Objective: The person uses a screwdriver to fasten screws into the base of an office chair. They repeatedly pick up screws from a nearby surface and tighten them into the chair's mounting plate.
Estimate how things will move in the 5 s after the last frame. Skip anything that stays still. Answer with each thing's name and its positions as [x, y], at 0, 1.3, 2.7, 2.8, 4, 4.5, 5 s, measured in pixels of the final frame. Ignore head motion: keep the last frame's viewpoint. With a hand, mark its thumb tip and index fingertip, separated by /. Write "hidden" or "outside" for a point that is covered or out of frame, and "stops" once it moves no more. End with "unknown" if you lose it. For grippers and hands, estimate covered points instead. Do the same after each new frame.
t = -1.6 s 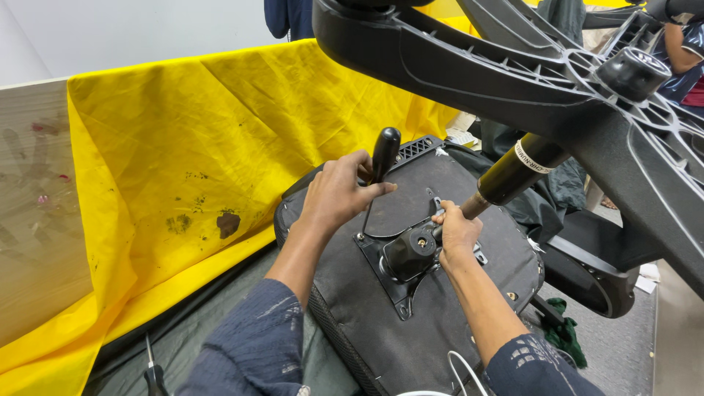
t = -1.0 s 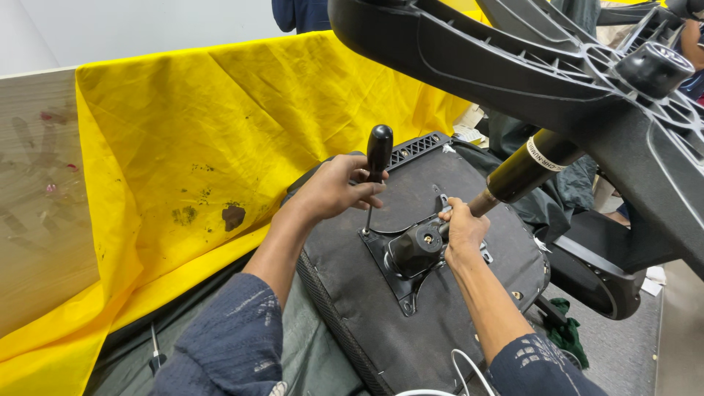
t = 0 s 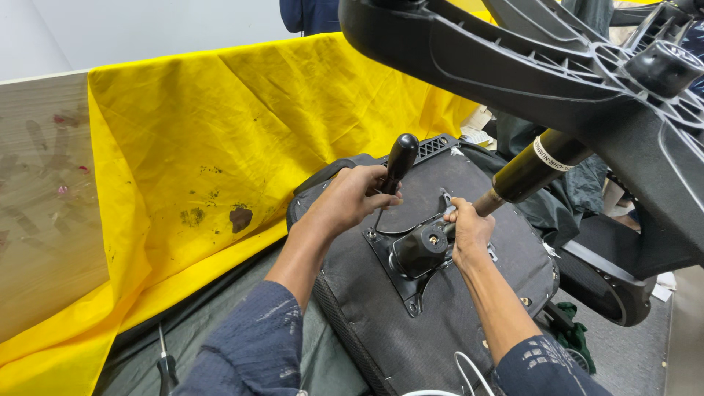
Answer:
black-handled screwdriver: [396, 169] [374, 159] [380, 166] [375, 165] stops
left hand: [398, 202]/[393, 191] [392, 179]/[387, 179] [394, 186]/[392, 174] [388, 185]/[390, 174] [396, 190]/[375, 174] [392, 195]/[378, 178] [397, 187]/[387, 168]

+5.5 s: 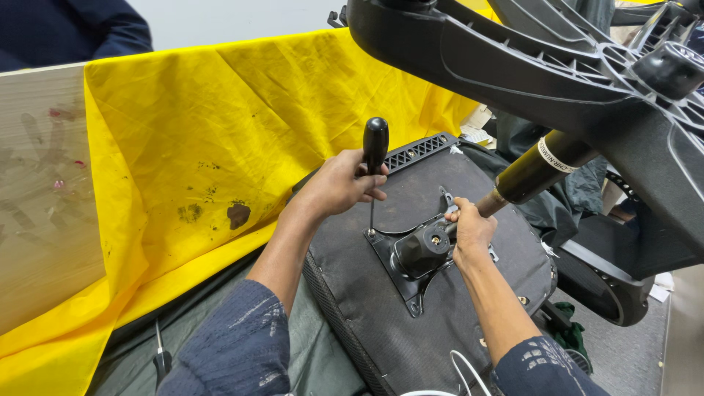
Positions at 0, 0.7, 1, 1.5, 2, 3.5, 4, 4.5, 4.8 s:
black-handled screwdriver: [374, 157] [370, 158] [377, 158] [388, 154] [394, 159] [370, 145] [373, 149] stops
left hand: [379, 179]/[381, 171] [383, 178]/[383, 172] [389, 179]/[386, 170] [411, 175]/[378, 170] [400, 181]/[397, 173] [394, 168]/[370, 156] [399, 172]/[372, 164] [402, 171]/[369, 163] [400, 171]/[366, 167]

